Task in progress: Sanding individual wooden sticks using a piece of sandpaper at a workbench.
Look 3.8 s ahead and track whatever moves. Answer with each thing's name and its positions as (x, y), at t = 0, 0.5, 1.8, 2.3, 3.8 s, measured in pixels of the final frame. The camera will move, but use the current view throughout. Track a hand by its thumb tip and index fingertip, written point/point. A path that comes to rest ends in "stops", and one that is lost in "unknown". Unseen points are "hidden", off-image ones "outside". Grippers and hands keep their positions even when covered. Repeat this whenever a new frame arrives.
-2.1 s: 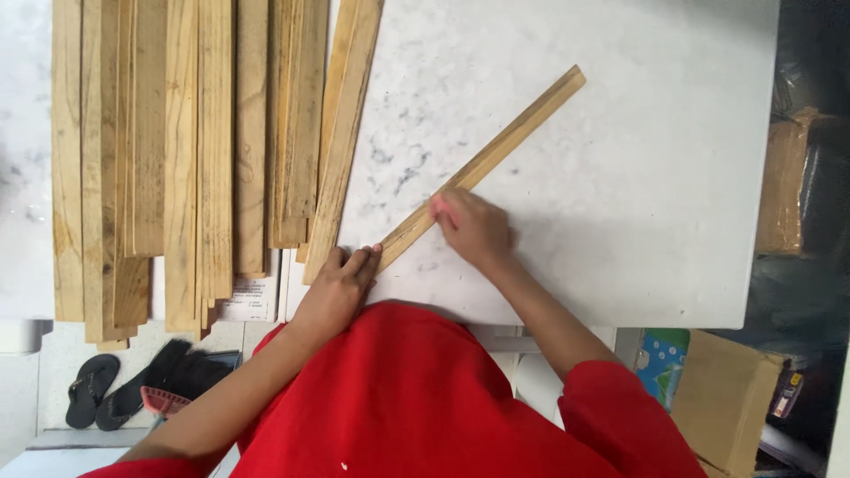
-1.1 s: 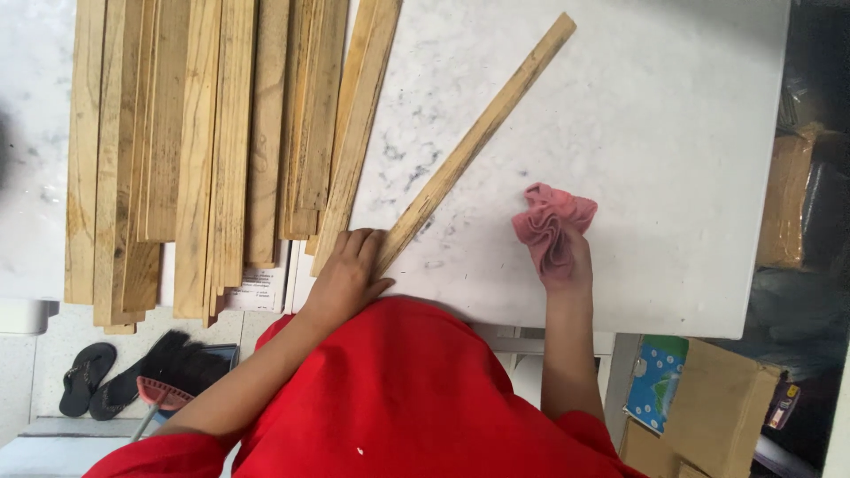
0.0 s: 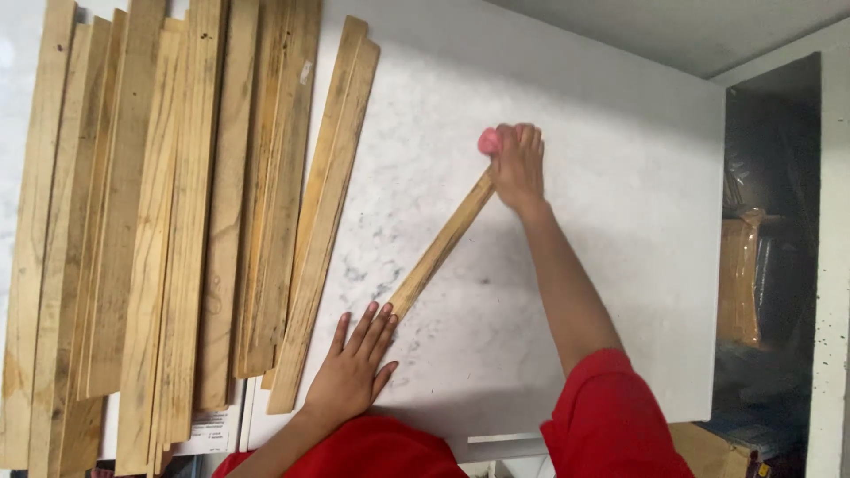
pink cloth: (493, 141) (480, 123) (484, 278) (341, 391) (341, 364)
wooden stick with dark streaks: (448, 238) (446, 227) (421, 269) (421, 267) (412, 271)
left hand: (398, 364)/(392, 315) (401, 359)/(393, 308) (343, 432)/(333, 371) (320, 420)/(321, 399) (318, 408)/(319, 395)
right hand: (494, 151)/(497, 131) (482, 134)/(479, 108) (485, 240)/(473, 255) (347, 401)/(325, 394) (354, 362)/(331, 359)

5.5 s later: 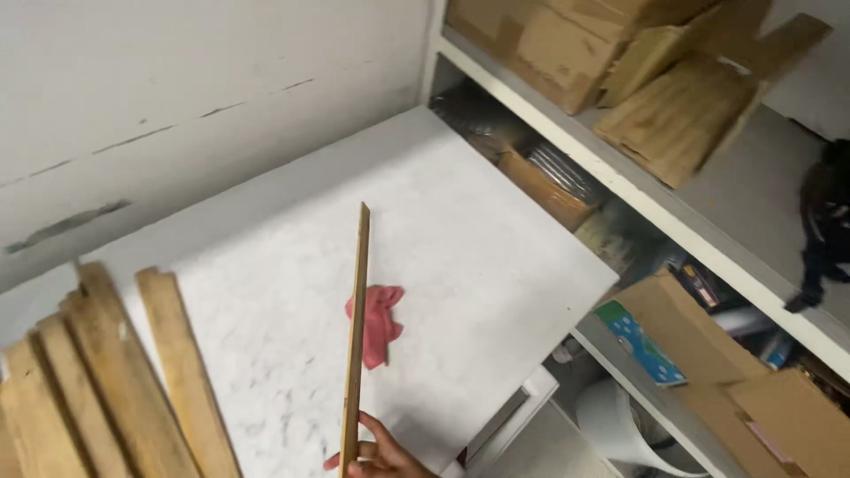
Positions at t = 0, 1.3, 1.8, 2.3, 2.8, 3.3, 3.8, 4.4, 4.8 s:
pink cloth: (377, 320) (377, 320) (377, 320) (377, 320) (378, 278) (383, 323) (396, 366) (408, 376) (364, 443)
wooden stick with dark streaks: (356, 343) (700, 120) hidden hidden hidden hidden hidden hidden hidden
wooden stick with small hole: hidden hidden hidden (57, 454) (83, 413) (62, 342) (325, 350) (323, 363) (306, 385)
right hand: (356, 464)/(349, 413) (642, 179)/(659, 165) unknown

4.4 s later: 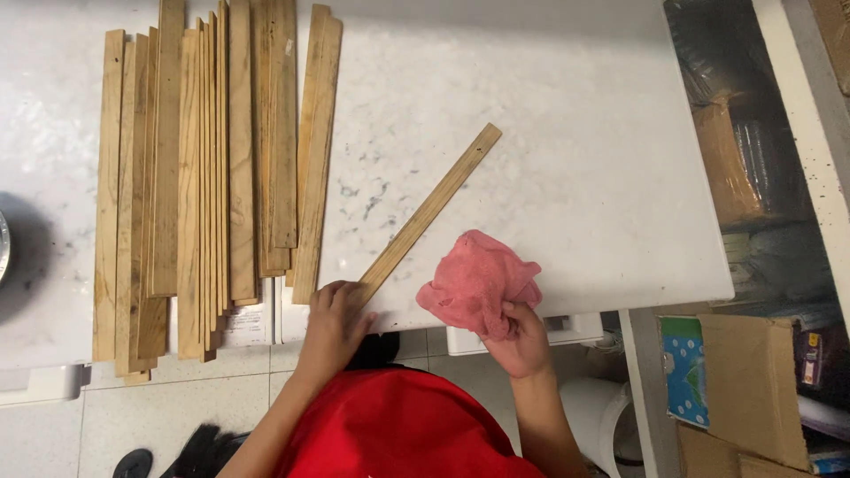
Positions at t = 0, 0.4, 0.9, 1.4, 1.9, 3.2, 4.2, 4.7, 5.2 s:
pink cloth: (478, 283) (427, 303) (378, 284) (326, 278) (401, 288) (494, 178) (488, 165) (502, 142) (477, 171)
wooden stick with small hole: (420, 222) (401, 228) (401, 228) (401, 228) (401, 228) (445, 199) stops
left hand: (373, 322)/(366, 291) (400, 328)/(395, 306) (336, 293)/(339, 269) (329, 281)/(333, 273) (373, 294)/(397, 284) (430, 260)/(432, 218) stops
right hand: (506, 309)/(501, 281) (459, 305)/(462, 286) (434, 263)/(430, 267) (322, 327)/(319, 297) (412, 303)/(425, 261) (500, 180)/(496, 166) (499, 161)/(497, 162) (498, 146)/(505, 147) (483, 167)/(489, 164)

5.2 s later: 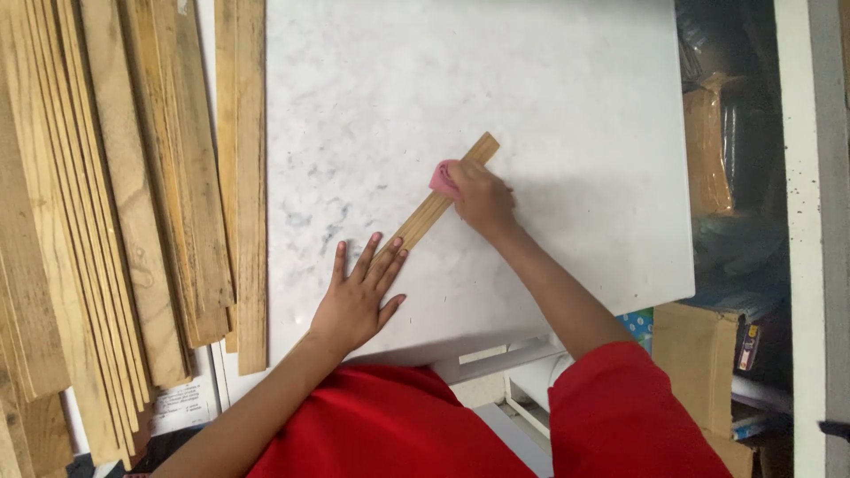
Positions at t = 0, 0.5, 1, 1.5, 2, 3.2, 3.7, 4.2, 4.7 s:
pink cloth: (446, 178) (478, 143) (466, 174) (442, 184) (515, 197) (539, 246) (511, 249) (394, 271) (446, 226)
wooden stick with small hole: (412, 228) (411, 236) (399, 256) (397, 251) (370, 270) (399, 279) (414, 252) (419, 250) (410, 248)
left hand: (403, 296)/(405, 250) (402, 300)/(403, 253) (402, 292)/(391, 247) (391, 280)/(385, 242) (270, 412)/(256, 369) (281, 396)/(277, 390) (310, 374)/(307, 351) (308, 367)/(299, 346) (309, 364)/(298, 346)
right hand: (452, 171)/(460, 167) (474, 147)/(482, 143) (471, 179)/(477, 179) (446, 183)/(457, 174) (533, 165)/(530, 170) (545, 227)/(559, 221) (514, 230)/(526, 226) (409, 279)/(402, 265) (442, 239)/(445, 229)

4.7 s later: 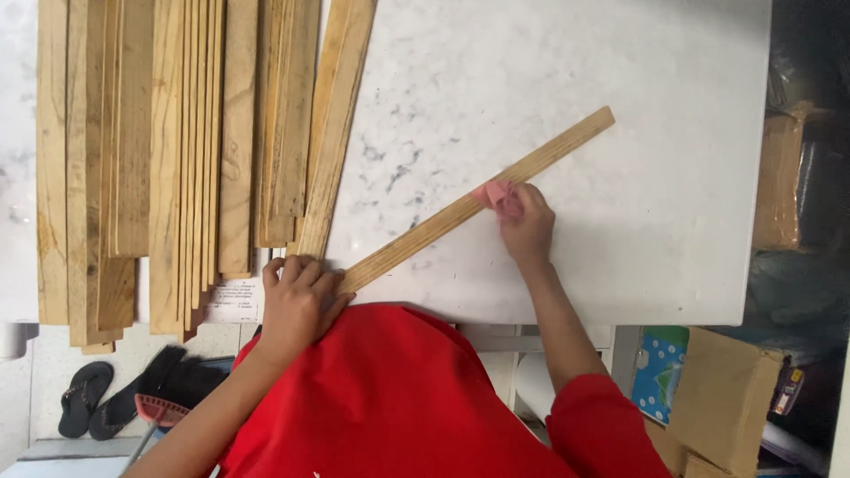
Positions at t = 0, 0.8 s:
pink cloth: (499, 198) (467, 213)
right hand: (493, 210)/(498, 200) (469, 216)/(471, 199)

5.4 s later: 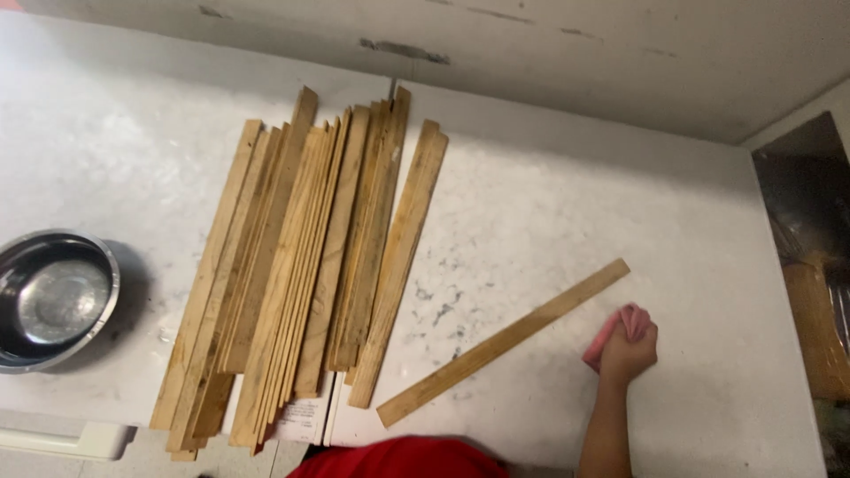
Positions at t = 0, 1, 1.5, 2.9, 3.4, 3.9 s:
pink cloth: (615, 332) (586, 244) (641, 246) (619, 335) stops
wooden stick with small hole: (503, 341) (503, 333) (529, 320) outside outside hidden
left hand: (134, 465)/(144, 422) (434, 423)/(449, 382) (428, 414)/(451, 390) unknown
right hand: (622, 321)/(637, 321) (595, 256)/(599, 242) (633, 251)/(652, 244) outside outside unknown

